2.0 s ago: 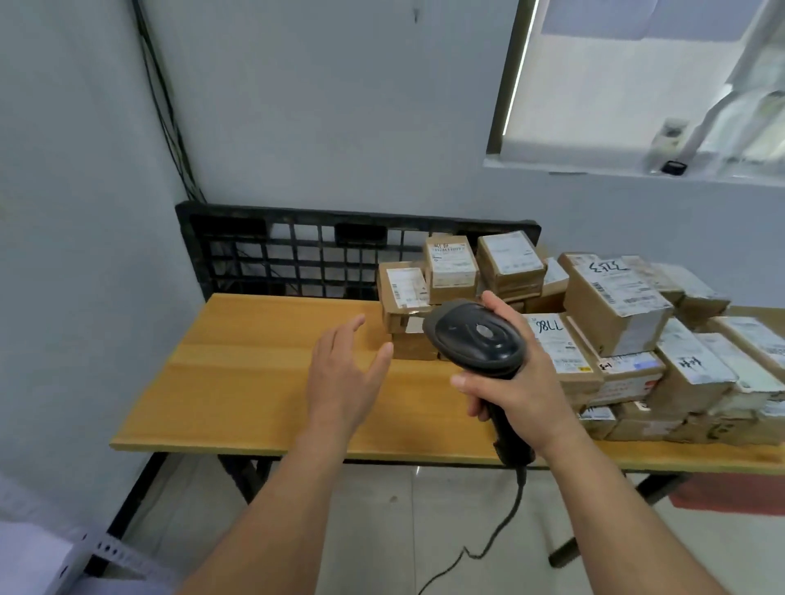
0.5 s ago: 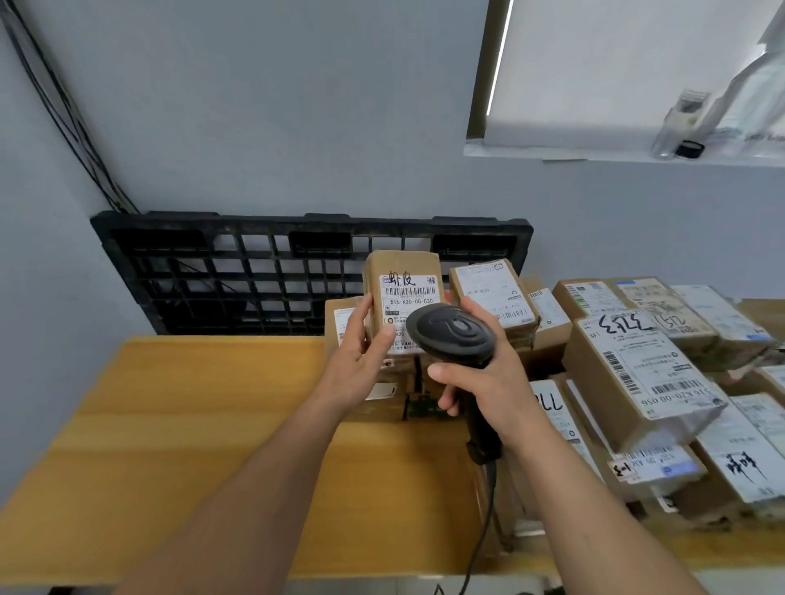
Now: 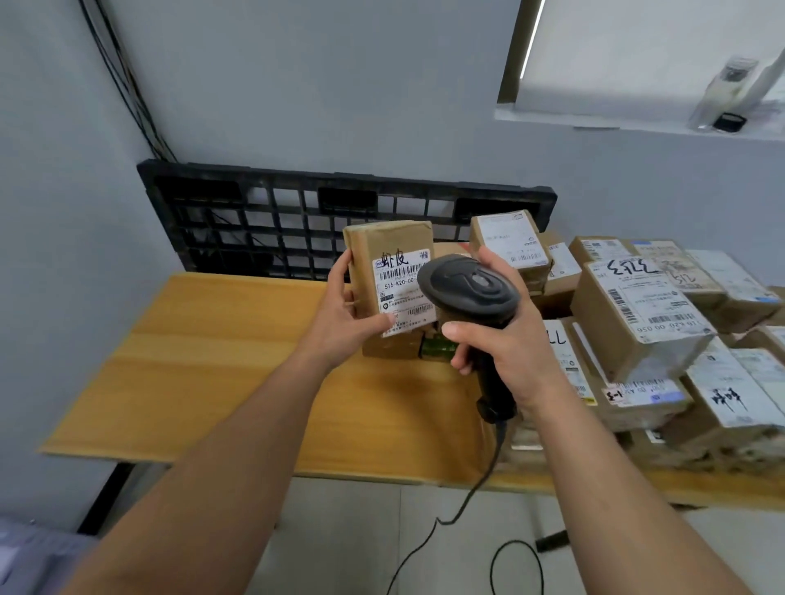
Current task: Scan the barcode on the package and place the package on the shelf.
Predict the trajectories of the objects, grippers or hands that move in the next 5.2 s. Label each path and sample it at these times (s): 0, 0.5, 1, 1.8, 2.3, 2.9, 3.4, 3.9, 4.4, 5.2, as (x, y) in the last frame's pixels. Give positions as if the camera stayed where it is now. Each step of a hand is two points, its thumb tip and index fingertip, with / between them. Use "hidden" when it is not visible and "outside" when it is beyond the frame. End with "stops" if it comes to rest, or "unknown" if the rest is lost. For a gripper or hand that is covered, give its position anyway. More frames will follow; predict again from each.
black handheld barcode scanner: (476, 313) (476, 356) (510, 383) (417, 480) outside hidden hidden hidden hidden hidden
small cardboard box with handwritten Chinese characters: (391, 280) (381, 302) (387, 311) (214, 445) hidden hidden hidden hidden hidden hidden
left hand: (394, 320)/(352, 251) (381, 343)/(338, 268) (386, 353)/(331, 273) (251, 446)/(154, 391) outside unknown
right hand: (442, 331)/(470, 249) (438, 388)/(464, 280) (470, 425)/(488, 303) (373, 541)/(384, 377) unknown

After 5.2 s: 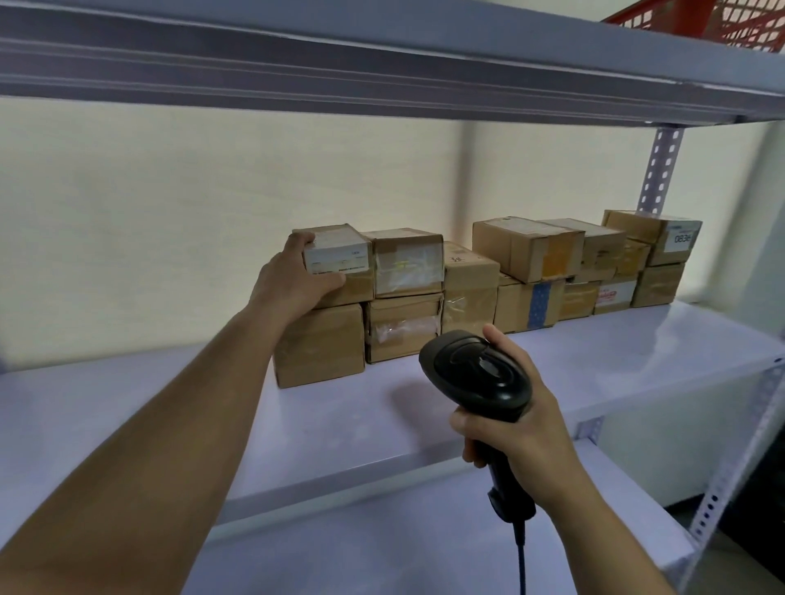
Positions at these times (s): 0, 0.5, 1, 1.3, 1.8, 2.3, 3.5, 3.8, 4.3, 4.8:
black handheld barcode scanner: (485, 395) (545, 412) outside outside hidden hidden hidden hidden hidden hidden
small cardboard box with handwritten Chinese characters: (334, 263) (336, 263) (351, 275) stops
left hand: (343, 275)/(312, 233) (350, 272)/(304, 220) (622, 453)/(585, 399) outside outside unknown
right hand: (451, 429)/(477, 329) (506, 448)/(532, 340) (772, 587)/outside outside unknown

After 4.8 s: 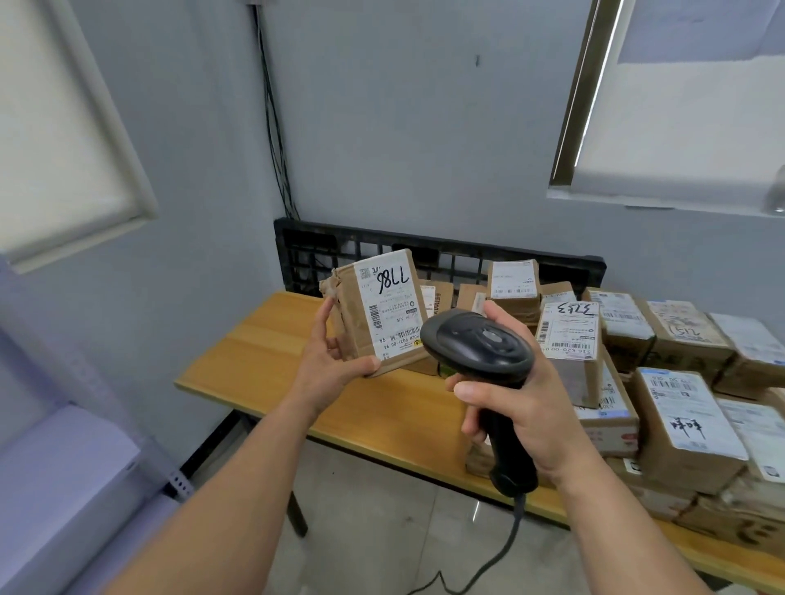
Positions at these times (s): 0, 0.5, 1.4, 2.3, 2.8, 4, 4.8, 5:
black handheld barcode scanner: (486, 371) (490, 384) (458, 418) outside hidden hidden hidden hidden
cardboard box marked 7786: (378, 312) (374, 303) (324, 353) outside hidden hidden hidden hidden
left hand: (379, 364)/(336, 293) (374, 354)/(331, 286) (339, 406)/(268, 336) outside unknown
right hand: (454, 401)/(478, 302) (458, 413)/(476, 319) (428, 458)/(435, 344) outside unknown

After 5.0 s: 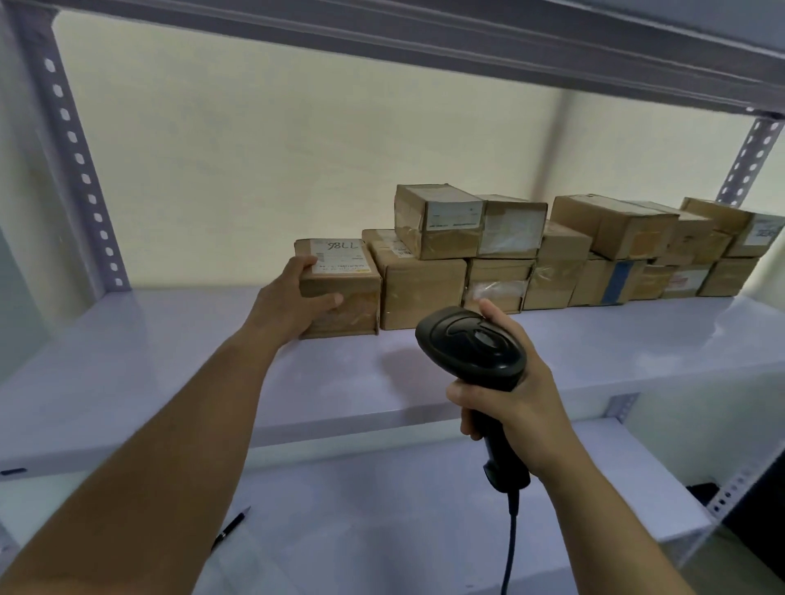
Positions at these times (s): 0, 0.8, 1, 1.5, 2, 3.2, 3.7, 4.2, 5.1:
black handheld barcode scanner: (480, 369) (627, 443) outside outside hidden hidden hidden hidden hidden
cardboard box marked 7786: (337, 286) (389, 306) stops
left hand: (339, 292)/(317, 254) (449, 359)/(423, 325) (574, 484)/(548, 440) outside outside unknown
right hand: (446, 399)/(471, 305) (586, 475)/(620, 364) outside outside unknown

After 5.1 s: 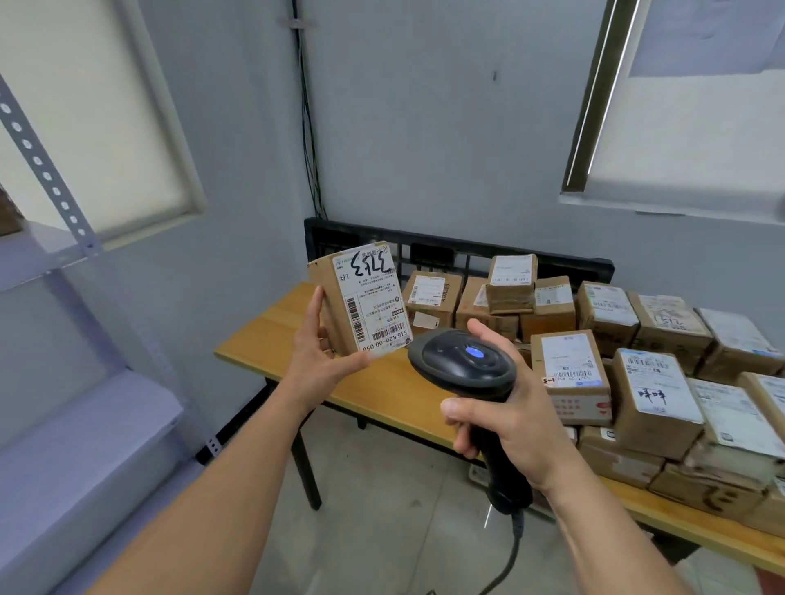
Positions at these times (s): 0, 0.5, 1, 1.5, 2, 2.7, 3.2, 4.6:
black handheld barcode scanner: (473, 385) (474, 388) (423, 410) (157, 522) outside outside outside outside
cardboard box marked 3753: (361, 301) (362, 307) (304, 348) outside hidden hidden hidden hidden
left hand: (376, 355)/(322, 284) (375, 359)/(318, 289) (311, 401)/(254, 344) outside outside unknown
right hand: (439, 410)/(461, 319) (440, 415)/(462, 325) (391, 445)/(412, 344) (120, 576)/(139, 427) outside outside outside unknown

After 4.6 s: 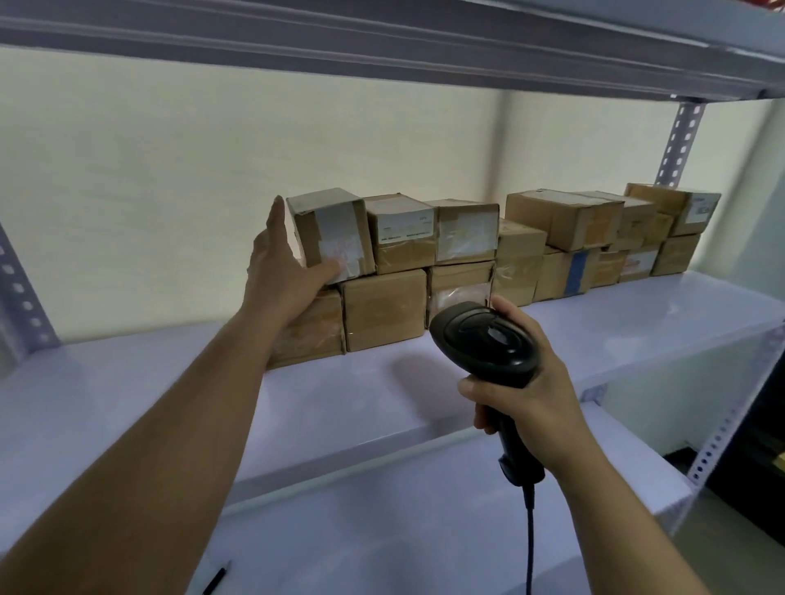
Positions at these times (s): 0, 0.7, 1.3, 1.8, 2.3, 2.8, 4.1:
black handheld barcode scanner: (493, 364) (678, 484) outside hidden hidden hidden hidden
cardboard box marked 3753: (331, 234) (358, 249) hidden hidden hidden hidden hidden
left hand: (342, 257)/(274, 196) (538, 422)/(500, 371) outside outside outside outside outside
right hand: (461, 391)/(485, 301) (629, 512)/(672, 402) outside unknown

